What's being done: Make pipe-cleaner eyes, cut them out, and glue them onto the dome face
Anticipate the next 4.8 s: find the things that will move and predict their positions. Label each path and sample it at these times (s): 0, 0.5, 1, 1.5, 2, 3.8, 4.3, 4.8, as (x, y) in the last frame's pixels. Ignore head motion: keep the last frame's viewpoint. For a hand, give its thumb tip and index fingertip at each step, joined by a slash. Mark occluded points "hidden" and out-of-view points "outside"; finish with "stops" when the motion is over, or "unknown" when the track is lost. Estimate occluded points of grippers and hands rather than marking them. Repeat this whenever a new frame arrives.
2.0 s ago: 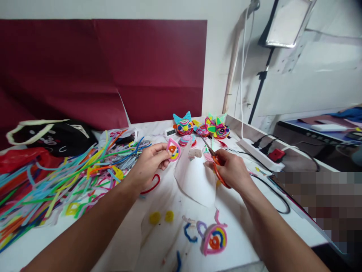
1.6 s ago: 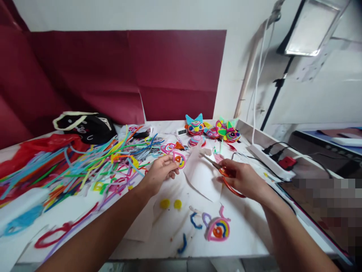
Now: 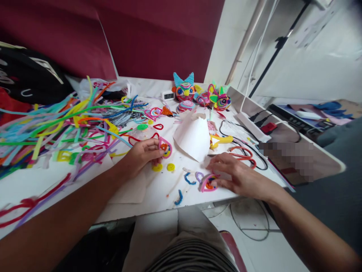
pink-rimmed rainbow pipe-cleaner eye: (165, 147) (165, 147) (165, 151) (155, 138) (152, 137) (155, 140) (156, 145) (162, 136)
pink-rimmed rainbow pipe-cleaner eye: (208, 184) (215, 166) (174, 152) (164, 139) (163, 139) (163, 142) (165, 148) (170, 139)
white paper sheet with cutouts: (193, 137) (193, 137) (193, 137) (193, 137) (193, 137) hidden (196, 55) (159, 163)
left hand: (167, 153)/(165, 150) (167, 153)/(166, 151) (168, 157)/(171, 154) (157, 143)/(159, 142) (155, 141)/(156, 143) (156, 143)/(157, 146) (157, 148)/(158, 150) unknown
right hand: (214, 181)/(206, 172) (216, 165)/(219, 165) (170, 147)/(178, 146) (180, 197)/(169, 181) (226, 170)/(219, 161) unknown

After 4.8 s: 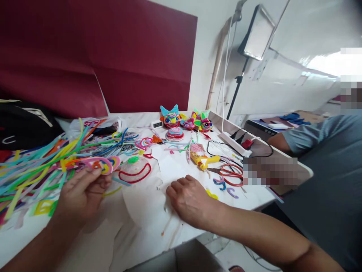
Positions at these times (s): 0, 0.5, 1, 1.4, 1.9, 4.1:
pink-rimmed rainbow pipe-cleaner eye: (154, 169) (161, 157) (168, 173) (170, 177) (166, 176) (177, 167)
pink-rimmed rainbow pipe-cleaner eye: (163, 170) (168, 159) (176, 177) (179, 181) (181, 181) (173, 180)
white paper sheet with cutouts: (153, 198) (167, 200) (169, 186) stops
right hand: (172, 198)/(173, 197) (203, 184)/(195, 183) (224, 172)/(221, 170) (176, 179)/(172, 174) (179, 171)/(178, 167) (180, 164)/(179, 160)

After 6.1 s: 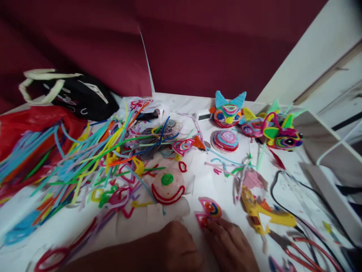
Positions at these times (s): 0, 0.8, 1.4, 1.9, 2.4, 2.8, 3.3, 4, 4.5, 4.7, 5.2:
pink-rimmed rainbow pipe-cleaner eye: (204, 221) (206, 231) hidden hidden (205, 224) stops
dome face with green nose and red smile: (168, 184) (168, 184) (169, 185) (172, 198) (182, 228) (196, 248) (205, 249) (171, 206) (182, 213) (184, 214) (185, 222)
left hand: (203, 270)/(194, 266) (194, 222)/(194, 226) (171, 198)/(167, 173) (175, 222)/(168, 179) (163, 202)/(169, 199) (167, 218)/(171, 212) (177, 214)/(179, 216) (145, 189)/(147, 182) (159, 196)/(162, 192) (164, 197)/(169, 193) (172, 214)/(172, 208)
right hand: (215, 241)/(205, 232) (214, 257)/(202, 251) (184, 197)/(186, 190) (185, 191)/(182, 185) (220, 241)/(204, 209) (255, 241)/(252, 259) (254, 232)/(244, 247) (240, 204)/(234, 197) (216, 212)/(207, 202) (210, 212)/(200, 207) (211, 214)/(201, 209)

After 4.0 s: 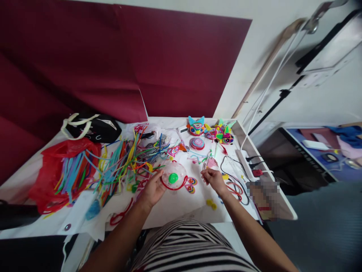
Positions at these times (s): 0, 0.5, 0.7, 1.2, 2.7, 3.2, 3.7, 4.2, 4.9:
dome face with green nose and red smile: (174, 176) (178, 179) (179, 180) (180, 181) (174, 177) (175, 173) (177, 169) stops
small red pipe-cleaner loop: (174, 162) (174, 162) (174, 162) (174, 162) (185, 168) (190, 173) stops
left hand: (163, 171)/(164, 168) (168, 174)/(169, 172) (170, 174)/(172, 173) (175, 175)/(174, 176) (173, 174)/(170, 173) unknown
right hand: (201, 172)/(200, 171) (190, 173)/(187, 173) (188, 175)/(185, 175) (189, 176)/(186, 177) (186, 171)/(187, 168) (197, 166)/(198, 163) (196, 162)/(198, 159) (193, 171)/(194, 168) (187, 184)/(187, 181)

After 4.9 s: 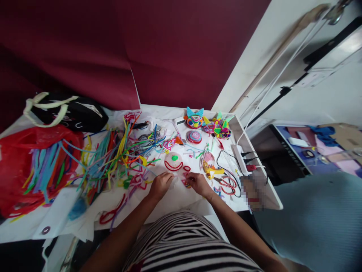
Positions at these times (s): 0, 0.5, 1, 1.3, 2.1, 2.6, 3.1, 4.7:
left hand: (173, 177)/(176, 179) (173, 170)/(172, 170) (172, 168)/(170, 167) (173, 168)/(171, 167) (182, 180)/(184, 180) (185, 179)/(187, 174) (182, 186)/(183, 184) (180, 194)/(181, 192)
right hand: (184, 179)/(184, 176) (179, 170)/(179, 168) unknown

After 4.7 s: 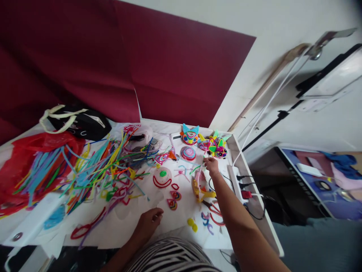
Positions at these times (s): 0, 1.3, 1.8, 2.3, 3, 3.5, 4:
pale green pipe cleaner: hidden (207, 164) (207, 160) (203, 163) (176, 192) (130, 184) (99, 159)
left hand: (161, 216)/(164, 214) (164, 213)/(166, 211) (157, 217)/(159, 215) (161, 215)/(163, 213) (175, 207)/(174, 211) (129, 192)/(132, 195) (96, 175)/(99, 173)

